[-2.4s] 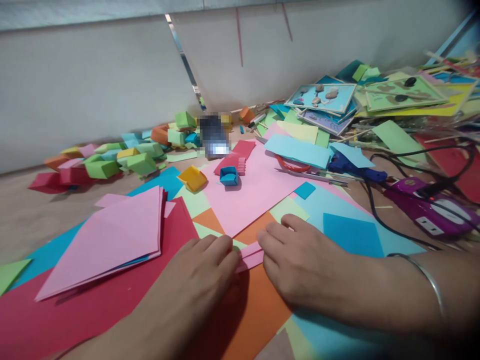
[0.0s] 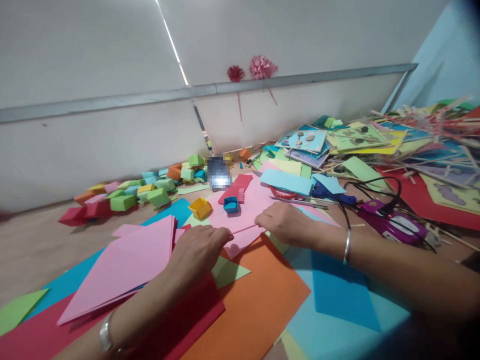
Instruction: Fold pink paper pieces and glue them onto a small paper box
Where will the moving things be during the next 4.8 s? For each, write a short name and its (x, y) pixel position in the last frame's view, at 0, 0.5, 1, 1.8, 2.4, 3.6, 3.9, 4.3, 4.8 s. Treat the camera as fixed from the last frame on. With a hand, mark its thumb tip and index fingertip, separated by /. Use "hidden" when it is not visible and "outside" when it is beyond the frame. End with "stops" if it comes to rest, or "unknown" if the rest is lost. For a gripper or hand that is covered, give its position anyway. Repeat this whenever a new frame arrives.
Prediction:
folded pink paper strip: (245, 233) (234, 221) (245, 193) (252, 212) (257, 208) (259, 209) (253, 199) (246, 193) (238, 187)
thin metal cutting blade: (297, 201) (297, 201) (297, 201) (297, 201) (297, 201) (297, 201) (295, 201) (291, 201) (275, 186)
left hand: (219, 237)/(223, 244) (209, 222)/(209, 235) (248, 180)/(243, 185) (249, 199)/(251, 202) (255, 208)/(254, 205) (254, 214)/(253, 214) (249, 206)/(246, 207) (247, 201)/(243, 204) (242, 196)/(236, 201)
right hand: (266, 219)/(266, 227) (254, 222)/(261, 225) (260, 210)/(261, 220) (259, 213)/(266, 222) (262, 209)/(274, 219) (261, 213)/(266, 213) (280, 200)/(280, 196) (306, 201)/(302, 204) (289, 189)/(289, 190)

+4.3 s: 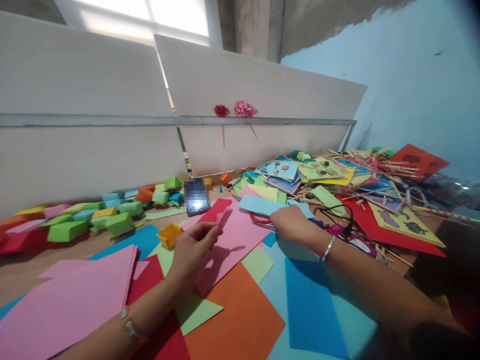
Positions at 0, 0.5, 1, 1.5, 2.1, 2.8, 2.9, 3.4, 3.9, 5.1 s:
folded pink paper strip: (223, 219) (216, 213) (217, 215) (218, 214) (236, 227) (238, 231) (238, 231) (239, 231) (238, 232) (241, 238)
thin metal cutting blade: (267, 226) (252, 211) (245, 208) (246, 210) (246, 219) (244, 221) (243, 220) (244, 219) (247, 222) (293, 232)
left hand: (224, 227)/(220, 230) (218, 223)/(213, 228) (218, 225)/(213, 228) (220, 225)/(216, 228) (230, 235)/(228, 240) (234, 240)/(233, 245) (235, 239)/(233, 246) (235, 239)/(233, 244) (232, 239)/(233, 243) (244, 243)/(238, 254)
right hand: (280, 225)/(278, 229) (264, 214)/(264, 215) (257, 210)/(259, 213) (258, 211)/(261, 214) (245, 224)/(241, 218) (241, 226)/(244, 221) (242, 223)/(243, 224) (243, 225)/(242, 225) (242, 229)/(239, 223) (239, 239)/(240, 244)

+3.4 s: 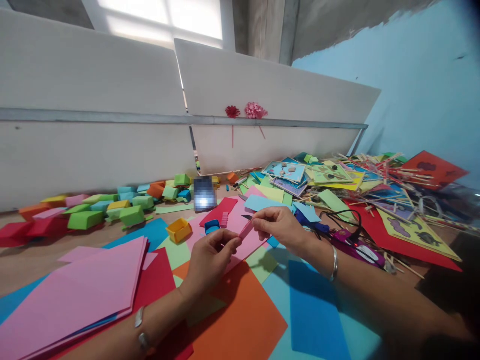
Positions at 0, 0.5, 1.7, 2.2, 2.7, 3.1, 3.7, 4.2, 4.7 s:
folded pink paper strip: (246, 230) (244, 231) (247, 237) (232, 227) (233, 228) (238, 230) stops
thin metal cutting blade: (251, 218) (254, 222) (299, 235) (267, 236) (245, 224) (245, 234) stops
left hand: (242, 237)/(239, 243) (239, 237)/(239, 241) (250, 242)/(244, 253) (238, 234)/(231, 236) (239, 235)/(234, 232) (242, 238)/(241, 237) (242, 237)/(242, 235) stops
right hand: (250, 225)/(249, 224) (249, 228)/(245, 222) (245, 238)/(246, 243) (281, 234)/(276, 238) (256, 228)/(246, 231) (253, 238)/(236, 226) stops

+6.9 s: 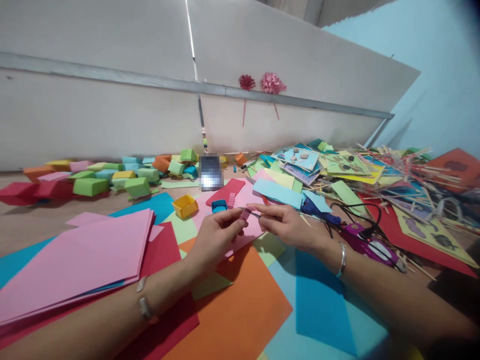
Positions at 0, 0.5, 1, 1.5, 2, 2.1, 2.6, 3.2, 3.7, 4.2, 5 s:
folded pink paper strip: (245, 215) (246, 216) (249, 215) (249, 221) (259, 231) (259, 231) (255, 226) (250, 216) (252, 216) (252, 218) (246, 219)
thin metal cutting blade: (254, 214) (254, 215) (244, 210) (245, 215) (258, 224) (259, 223) (255, 218) (250, 222) (250, 223) (249, 225) (237, 215)
left hand: (250, 220)/(251, 216) (253, 221)/(250, 217) (253, 214)/(253, 223) (255, 227)/(253, 231) (265, 235)/(264, 241) (265, 235)/(264, 239) (256, 225)/(253, 228) (247, 219)/(252, 220) (247, 219)/(251, 223) (247, 217)/(253, 219) (254, 218)/(253, 221)
right hand: (260, 221)/(244, 206) (264, 222)/(245, 211) (267, 219)/(245, 209) (254, 221)/(246, 221) (264, 225)/(259, 233) (263, 223)/(259, 232) (258, 221)/(255, 229) (255, 230)/(248, 214) (256, 228)/(248, 215) (256, 228)/(248, 216) (260, 221)/(242, 216)

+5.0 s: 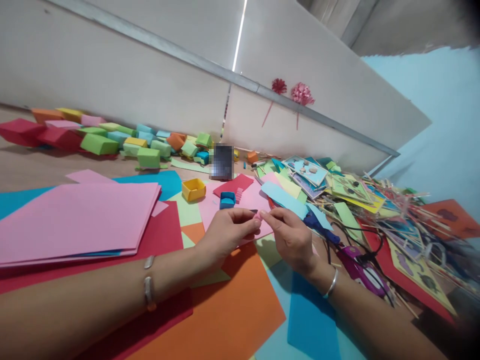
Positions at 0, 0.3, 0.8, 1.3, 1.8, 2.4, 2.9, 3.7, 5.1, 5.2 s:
folded pink paper strip: (258, 217) (260, 223) (265, 230) (257, 219) (262, 220) (257, 232) (256, 234) (262, 225) (269, 233) (269, 233)
thin metal cutting blade: (254, 211) (268, 218) (295, 233) (275, 220) (323, 229) stops
left hand: (269, 218)/(263, 221) (267, 225)/(263, 226) (274, 235)/(268, 235) (265, 222)/(248, 215) (270, 219)/(254, 217) (263, 233)/(257, 233) (261, 235)/(256, 233) (269, 231)/(259, 228) (268, 232)/(264, 240) (266, 233)/(263, 239)
right hand: (271, 222)/(254, 213) (265, 223)/(257, 216) (269, 227)/(266, 234) (270, 223)/(261, 204) (266, 224)/(263, 213) (260, 235)/(258, 235) (261, 236)/(258, 237) (262, 219)/(264, 214) (276, 230)/(273, 232) (277, 230)/(273, 230)

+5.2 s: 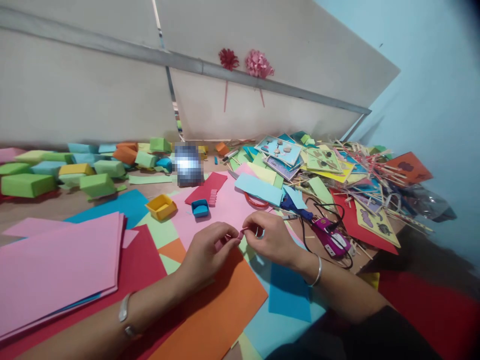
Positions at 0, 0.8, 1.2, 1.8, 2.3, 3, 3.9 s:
folded pink paper strip: (241, 235) (242, 238) (233, 219) (234, 220) (236, 226) (236, 227) (235, 230)
thin metal cutting blade: (289, 218) (265, 220) (256, 220) (244, 217) (243, 219) (241, 221) (253, 225)
left hand: (238, 237)/(237, 242) (241, 238)/(239, 246) (236, 224)/(230, 230) (237, 223)/(232, 224) (237, 229)/(233, 232) (239, 232)/(239, 227) (241, 230)/(242, 230)
right hand: (249, 230)/(244, 232) (245, 230)/(245, 231) (268, 217)/(264, 222) (250, 221)/(241, 214) (247, 224)/(236, 217) (247, 227)/(235, 219) (245, 228)/(232, 221)

